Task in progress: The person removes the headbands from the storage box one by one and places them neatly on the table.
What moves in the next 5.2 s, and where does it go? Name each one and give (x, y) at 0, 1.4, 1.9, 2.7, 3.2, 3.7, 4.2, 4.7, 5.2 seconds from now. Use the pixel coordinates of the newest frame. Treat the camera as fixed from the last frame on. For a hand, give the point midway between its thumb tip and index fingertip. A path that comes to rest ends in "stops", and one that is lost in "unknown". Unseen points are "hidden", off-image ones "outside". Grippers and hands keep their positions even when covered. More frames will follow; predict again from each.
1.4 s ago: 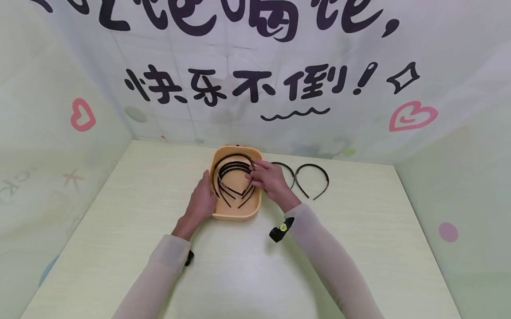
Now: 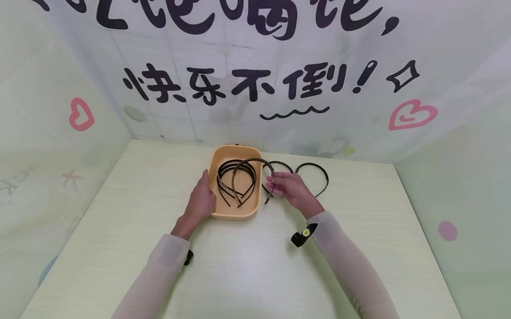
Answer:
dark braided headband: (253, 177) (269, 172) (277, 170) (290, 169) (303, 173) (313, 174) (323, 175) (333, 177) (344, 180)
right hand: (264, 176) (279, 175) (291, 173) (302, 173) (313, 175) (324, 178) (334, 179) (345, 180) (354, 183)

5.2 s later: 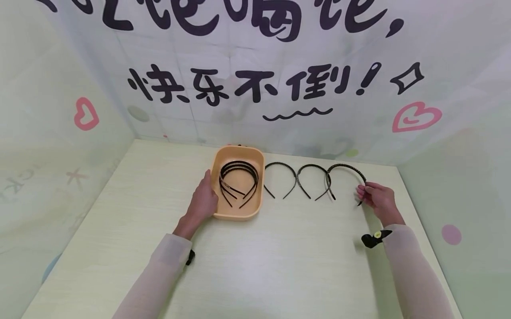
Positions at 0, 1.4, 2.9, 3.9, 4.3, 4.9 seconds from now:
right hand: (357, 185) (362, 188) (365, 186) (323, 174) (302, 174) (276, 176)

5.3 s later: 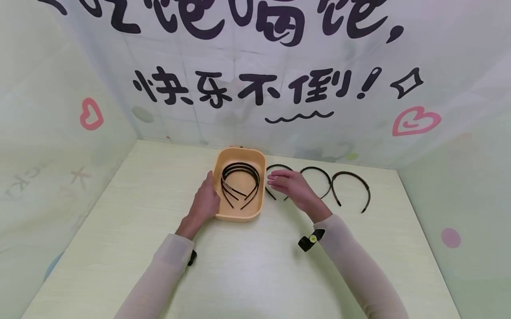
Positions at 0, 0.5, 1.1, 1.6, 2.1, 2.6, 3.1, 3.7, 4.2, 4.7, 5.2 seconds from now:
right hand: (264, 177) (250, 176) (242, 181) (239, 180) (238, 181) (232, 179) (238, 173) (241, 172) (240, 172) (244, 171) (250, 175)

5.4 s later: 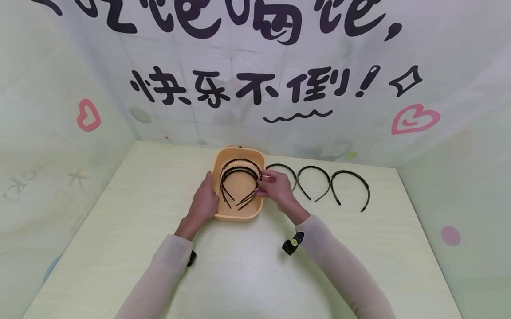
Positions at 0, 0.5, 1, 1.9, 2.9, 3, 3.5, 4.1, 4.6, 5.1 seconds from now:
thin black toothed headband: (241, 179) (248, 184) (253, 191) (263, 197) (276, 205) (278, 206) (283, 210) (282, 218) (280, 222) (280, 222)
right hand: (252, 177) (260, 182) (264, 189) (273, 197) (285, 204) (286, 204) (293, 208) (292, 213) stops

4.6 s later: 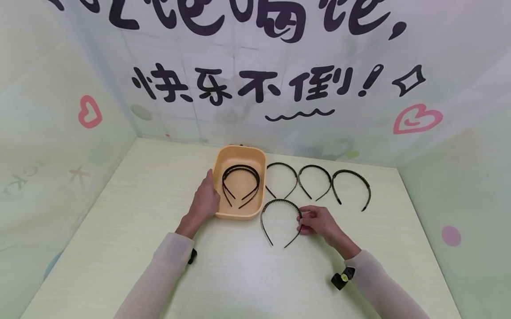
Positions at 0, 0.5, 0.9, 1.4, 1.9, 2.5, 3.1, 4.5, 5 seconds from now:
right hand: (292, 215) (291, 215) (292, 215) (294, 215) (295, 215) (296, 215) (296, 214) (251, 182) (239, 179)

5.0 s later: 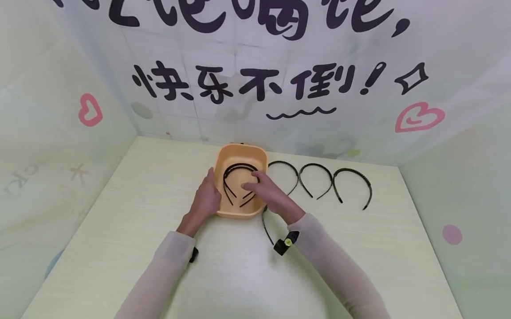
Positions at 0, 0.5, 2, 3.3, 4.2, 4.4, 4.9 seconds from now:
black comb-tooth headband: (242, 181) (241, 180) (233, 178) (233, 183) (241, 182) (245, 181) (254, 184)
right hand: (240, 177) (238, 175) (236, 173) (239, 175) (252, 174) (255, 175) (265, 179)

